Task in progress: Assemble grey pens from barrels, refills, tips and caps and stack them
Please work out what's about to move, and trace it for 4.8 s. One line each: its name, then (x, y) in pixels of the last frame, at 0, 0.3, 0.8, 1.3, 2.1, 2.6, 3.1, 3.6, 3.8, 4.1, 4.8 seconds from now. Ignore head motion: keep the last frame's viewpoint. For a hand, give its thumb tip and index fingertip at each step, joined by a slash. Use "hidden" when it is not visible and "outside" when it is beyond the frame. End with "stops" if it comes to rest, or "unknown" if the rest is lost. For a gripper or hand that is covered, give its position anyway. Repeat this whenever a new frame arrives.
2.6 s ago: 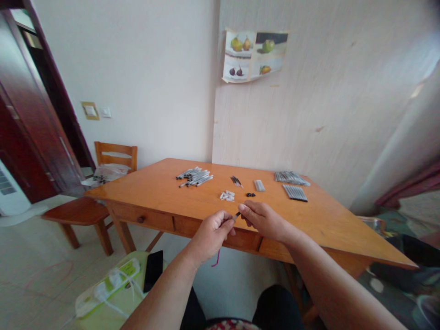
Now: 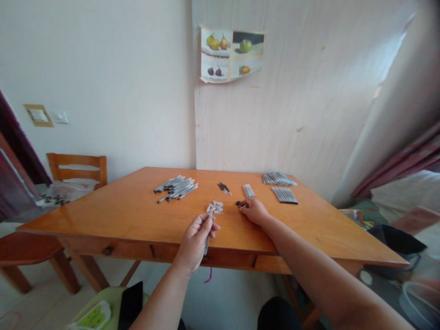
grey pen barrel: (207, 238) (207, 239) (207, 239) (207, 239) (207, 240) (207, 240) (210, 227) (215, 223) stops
small black pen tip: hidden hidden hidden hidden (249, 203) (250, 203) (234, 204) (222, 212) stops
left hand: (212, 221)/(214, 220) (212, 221)/(214, 221) (212, 221)/(214, 221) (212, 221)/(213, 221) (212, 221)/(213, 221) (212, 221)/(214, 220) (216, 222)/(218, 221) (218, 225)/(221, 225) stops
right hand: (241, 209)/(241, 207) (250, 204)/(248, 203) (249, 205)/(247, 202) (249, 205)/(246, 204) (248, 206)/(245, 204) (251, 206)/(250, 208) (235, 204)/(235, 208) (223, 212)/(224, 217) (224, 212)/(224, 217) stops

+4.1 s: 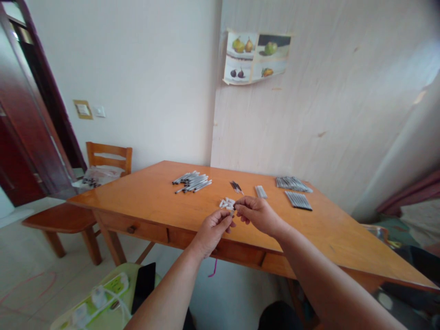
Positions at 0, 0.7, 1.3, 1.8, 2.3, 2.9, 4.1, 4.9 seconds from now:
small black pen tip: (234, 206) (235, 209) (235, 210) stops
right hand: (237, 208)/(235, 211) (238, 210)/(236, 213) (237, 211)/(236, 215) (236, 210)/(244, 218) (237, 211)/(243, 219) (239, 212)/(241, 218) stops

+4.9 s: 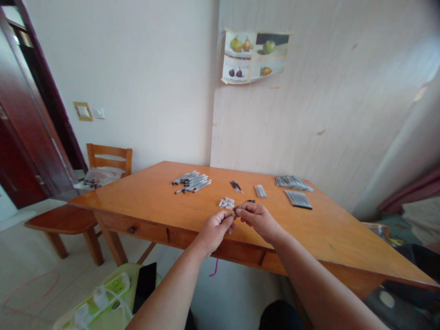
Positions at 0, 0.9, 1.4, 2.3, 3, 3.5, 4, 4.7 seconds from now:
grey pen barrel: (231, 215) (232, 216) (239, 214) (239, 221) (244, 216) (244, 215) (246, 213) (243, 209)
small black pen tip: (235, 213) (236, 212) (247, 203) hidden hidden hidden hidden hidden
small white pen cap: hidden hidden hidden hidden (220, 201) (219, 201) (217, 200) (225, 209)
left hand: (234, 217)/(236, 221) (237, 220)/(235, 222) (238, 221)/(239, 223) (234, 215)/(233, 218) (220, 203)/(218, 204) (218, 202)/(216, 205) (214, 201)/(215, 203) (223, 210)/(224, 213)
right hand: (238, 211)/(238, 217) (236, 210)/(241, 217) (245, 205)/(248, 213) (254, 208)/(256, 215) (262, 207)/(264, 214) stops

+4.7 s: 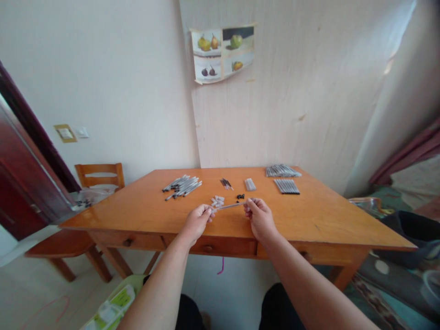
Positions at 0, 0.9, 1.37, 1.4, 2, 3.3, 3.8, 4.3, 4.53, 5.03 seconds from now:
grey pen barrel: (230, 205) (229, 207) (229, 207) (229, 207) (229, 207) (228, 210) (227, 208) (226, 210) (226, 213) (267, 186)
small white pen cap: (213, 209) (213, 210) (214, 211) (214, 211) (215, 211) (215, 213) (214, 210) (211, 208) (212, 208) (256, 177)
left hand: (211, 210)/(213, 213) (213, 210)/(214, 214) (214, 210)/(218, 211) (214, 210)/(218, 211) (216, 214)/(218, 215) (216, 216)/(217, 216) (214, 213)/(214, 213) (211, 209)/(211, 208) (213, 208)/(213, 206) (212, 204)/(211, 204)
right hand: (248, 200)/(250, 205) (247, 201)/(249, 206) (247, 201)/(248, 206) (247, 201)/(249, 206) (246, 201)/(247, 206) (244, 203)/(248, 207) (245, 203)/(247, 206) (242, 211)/(243, 215) (245, 221)/(242, 224) (279, 198)/(279, 200)

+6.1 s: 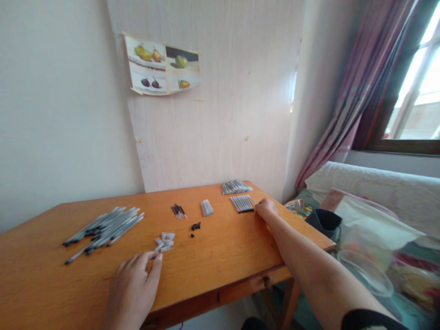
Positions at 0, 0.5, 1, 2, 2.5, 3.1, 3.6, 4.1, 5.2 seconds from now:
left hand: (160, 258)/(157, 258) (160, 258)/(157, 259) (161, 259)/(157, 259) (159, 257)/(157, 258) (153, 260)/(156, 256) (154, 259)/(155, 255) (148, 222)/(149, 220) (144, 221)/(147, 223) (147, 224)/(149, 228)

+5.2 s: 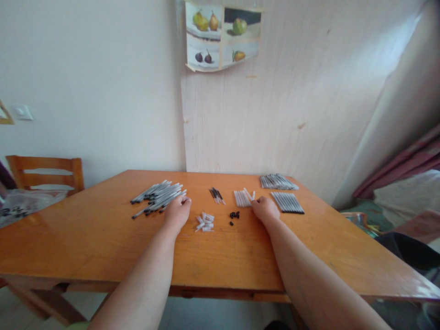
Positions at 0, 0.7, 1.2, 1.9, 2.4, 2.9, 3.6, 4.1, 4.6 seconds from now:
grey pen barrel: (247, 194) (246, 188) (244, 186) (247, 183) (219, 200) (209, 197) (198, 194) stops
left hand: (190, 200)/(191, 203) (192, 202)/(192, 205) (192, 202)/(193, 206) (192, 199)/(193, 201) (212, 205)/(214, 192) (205, 203)/(207, 200) (195, 199)/(196, 198) stops
right hand: (254, 202)/(256, 207) (254, 197)/(255, 200) (253, 196)/(253, 199) (254, 193)/(254, 196) (228, 203)/(227, 204) (229, 203)/(229, 203) (228, 201)/(230, 201) (223, 204)/(225, 203) (226, 204)/(226, 205)

